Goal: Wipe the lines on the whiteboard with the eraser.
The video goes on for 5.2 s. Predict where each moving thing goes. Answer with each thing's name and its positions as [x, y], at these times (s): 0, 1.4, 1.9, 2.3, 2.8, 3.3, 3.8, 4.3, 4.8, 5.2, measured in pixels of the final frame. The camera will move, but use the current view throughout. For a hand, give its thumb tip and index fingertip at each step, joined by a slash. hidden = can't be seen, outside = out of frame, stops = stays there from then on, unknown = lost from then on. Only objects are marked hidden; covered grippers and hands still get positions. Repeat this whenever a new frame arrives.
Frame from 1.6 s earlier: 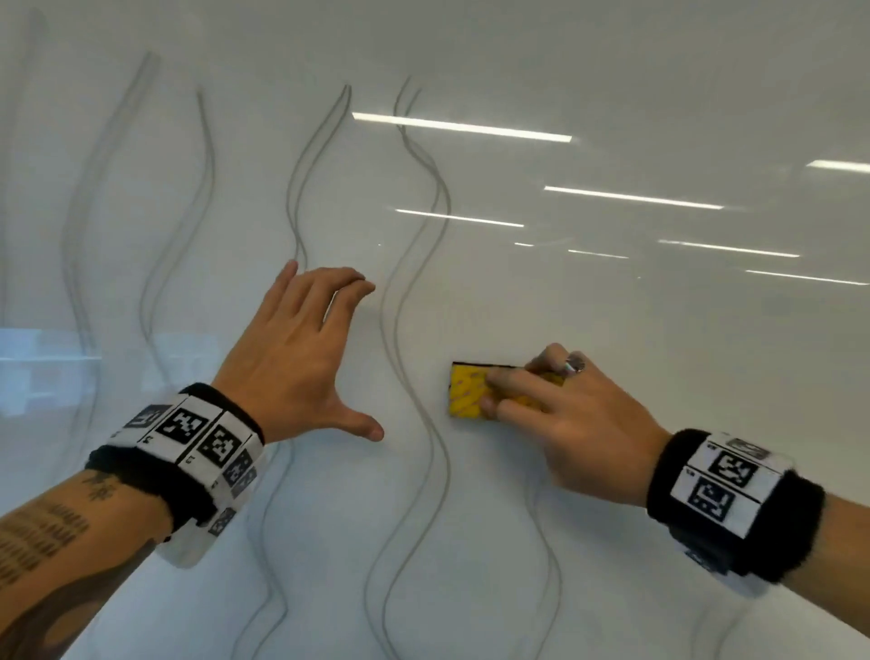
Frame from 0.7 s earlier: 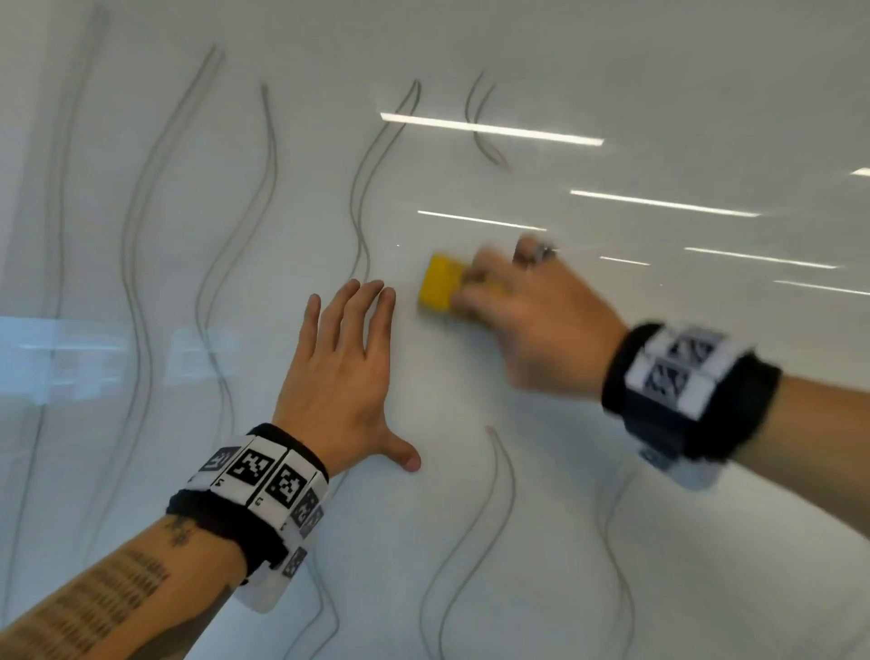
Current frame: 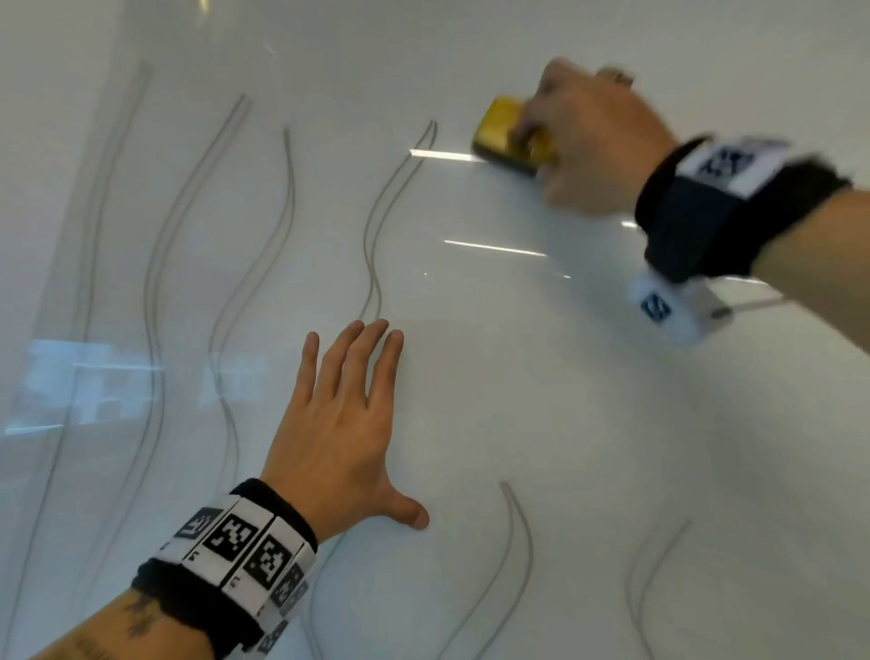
yellow whiteboard eraser: [526, 139] [387, 266] [356, 351] [342, 385] [237, 365] [215, 359] [275, 89] [235, 78] [193, 142] [174, 195]
left hand: [436, 537]/[387, 352] [253, 370]/[300, 310] [230, 363]/[293, 301] [216, 348]/[253, 284] [186, 490]/[148, 383] [174, 486]/[113, 371] [173, 480]/[114, 367] [178, 474]/[111, 361] [177, 476]/[109, 361] [92, 436]/[62, 364]
right hand: [555, 169]/[523, 144] [425, 301]/[391, 279] [405, 375]/[357, 357] [388, 411]/[339, 390] [273, 410]/[233, 385] [249, 399]/[213, 377] [290, 129]/[282, 109] [259, 132]/[253, 111] [214, 184]/[196, 160] [203, 229]/[180, 214]

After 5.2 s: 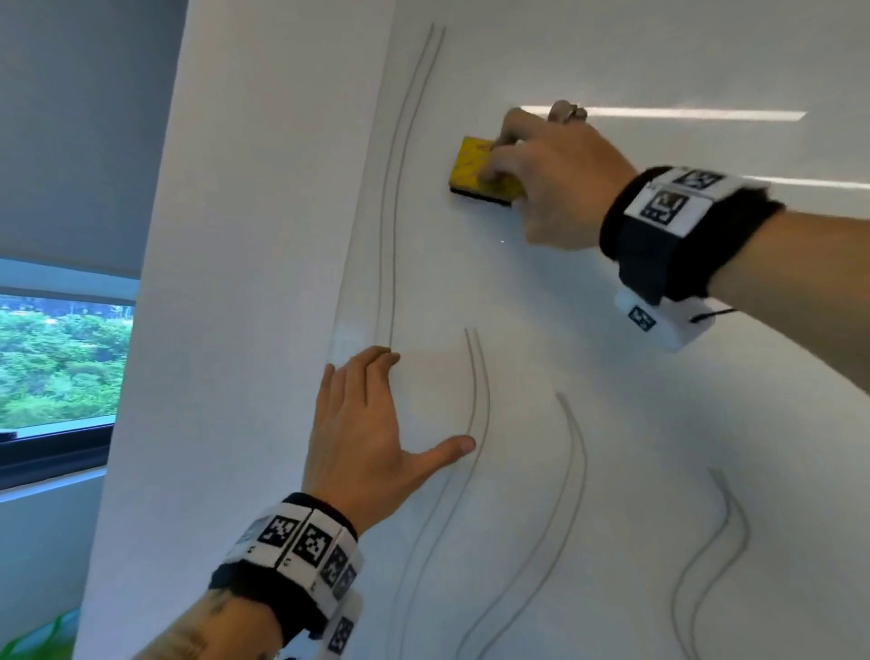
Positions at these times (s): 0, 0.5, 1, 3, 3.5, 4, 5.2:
yellow whiteboard eraser: [500, 176] [472, 361] [462, 161] hidden [484, 348] [372, 381] [360, 493]
left hand: [473, 438]/[396, 357] [474, 405]/[458, 313] [447, 197]/[448, 128] unknown
right hand: [531, 212]/[498, 196] [496, 390]/[470, 351] [704, 265]/[685, 215] unknown

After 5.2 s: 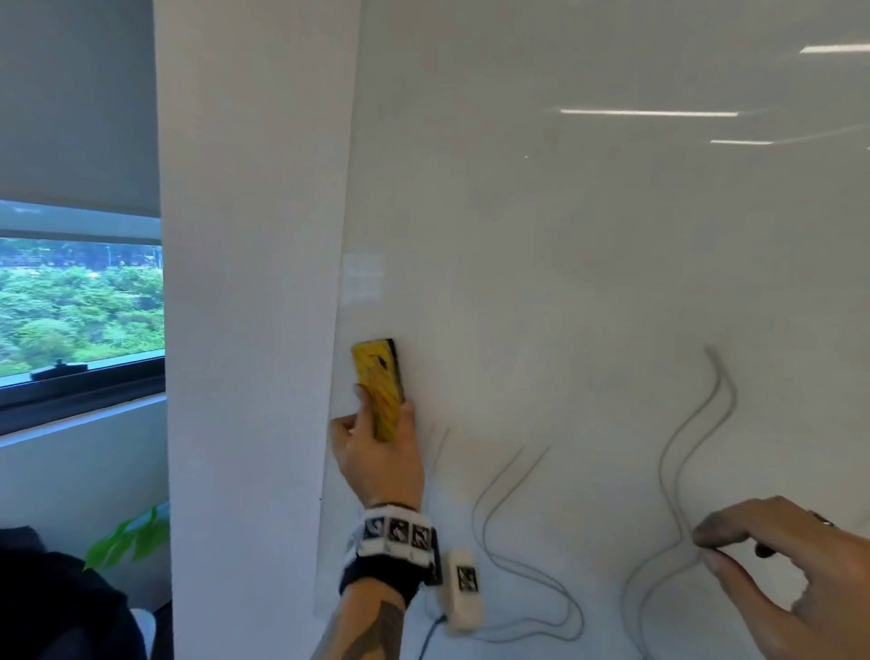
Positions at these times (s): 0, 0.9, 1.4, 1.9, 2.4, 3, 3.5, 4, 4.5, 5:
yellow whiteboard eraser: [381, 388] [576, 446] [602, 404] [547, 447] [620, 439] [740, 490] outside outside outside outside
left hand: [411, 402]/[359, 385] [483, 422]/[522, 391] [465, 340]/[515, 284] [450, 351]/[512, 285] [466, 354]/[514, 284] [693, 274]/[748, 228] [797, 289]/[824, 214] outside outside outside
right hand: [716, 554]/[698, 544] [577, 478]/[583, 446] [604, 449]/[610, 416] [574, 482]/[547, 445] [650, 477]/[630, 436] [781, 543]/[766, 494] outside outside outside outside

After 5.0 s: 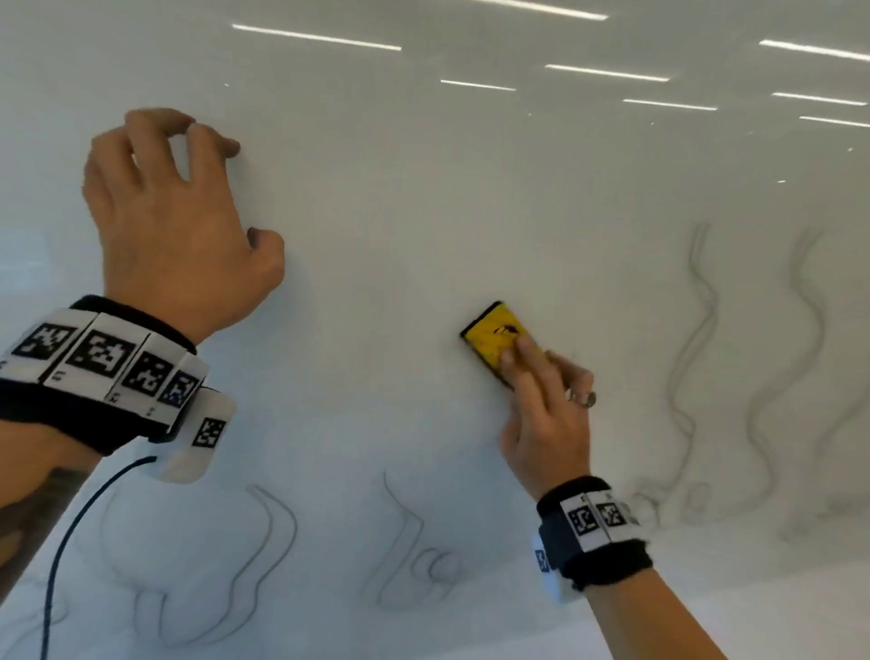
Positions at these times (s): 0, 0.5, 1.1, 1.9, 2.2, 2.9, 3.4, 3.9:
yellow whiteboard eraser: [507, 348] [583, 352] [759, 244] [759, 309] [750, 327] [683, 343] [743, 308] [811, 297]
left hand: [252, 228]/[211, 157] [465, 224]/[454, 149] [542, 199]/[537, 128] [564, 206]/[540, 137] [570, 205]/[539, 139] [581, 193]/[545, 132] [723, 170]/[710, 106] [773, 173]/[801, 102]
right hand: [532, 391]/[513, 355] [600, 395]/[590, 358] [727, 286]/[747, 257] [738, 340]/[755, 316] [745, 368]/[752, 341] [719, 361]/[675, 342] [781, 342]/[751, 312] [836, 332]/[818, 304]

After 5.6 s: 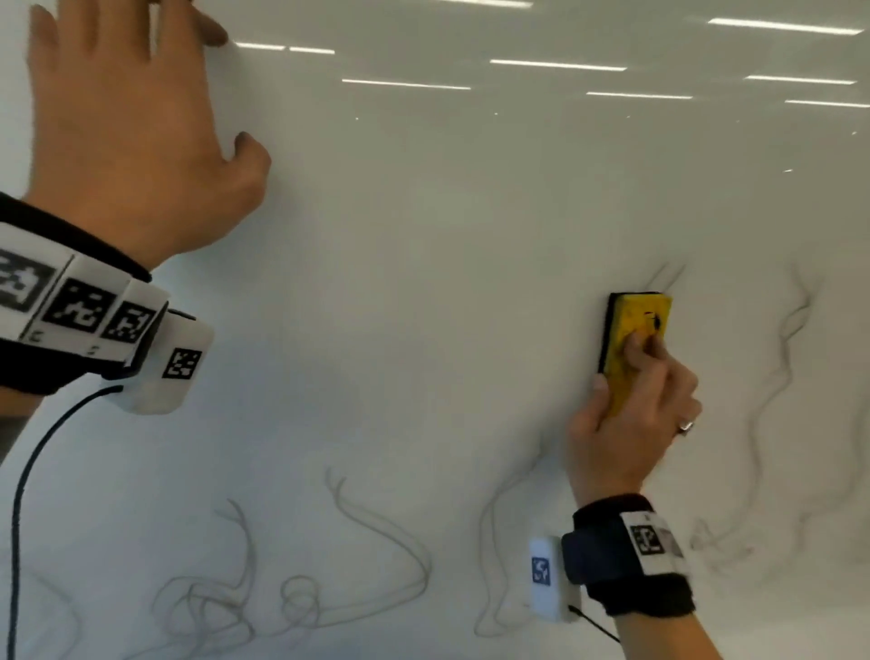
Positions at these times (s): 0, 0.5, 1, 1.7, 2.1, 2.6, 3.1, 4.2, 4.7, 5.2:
yellow whiteboard eraser: [633, 350] [702, 252] [732, 346] [560, 459] [836, 310] [731, 297] outside outside outside outside
left hand: [263, 129]/[203, 37] [521, 214]/[540, 74] [520, 232]/[561, 77] [541, 237]/[556, 87] [564, 217]/[559, 77] [713, 242]/[827, 94] [682, 241]/[791, 98] [662, 237]/[774, 104] [781, 197]/[857, 58] outside
right hand: [598, 391]/[617, 358] [676, 304]/[691, 262] [699, 378]/[721, 351] [583, 502]/[557, 460] [798, 344]/[824, 313] [755, 357]/[735, 312] [866, 329]/outside outside outside outside

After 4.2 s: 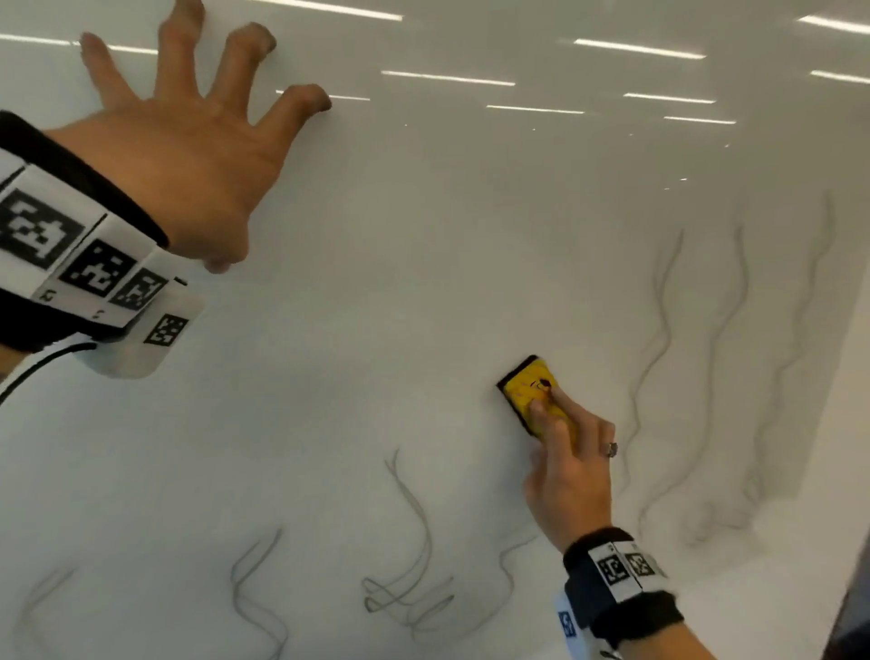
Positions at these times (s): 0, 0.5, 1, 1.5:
yellow whiteboard eraser: [540, 400] [603, 364] [648, 344] [675, 258]
left hand: [189, 268]/[297, 108] [364, 215]/[374, 57] [511, 263]/[590, 124] [495, 268]/[573, 130]
right hand: [546, 444]/[539, 404] [627, 403]/[606, 364] [676, 376]/[655, 343] [695, 304]/[680, 269]

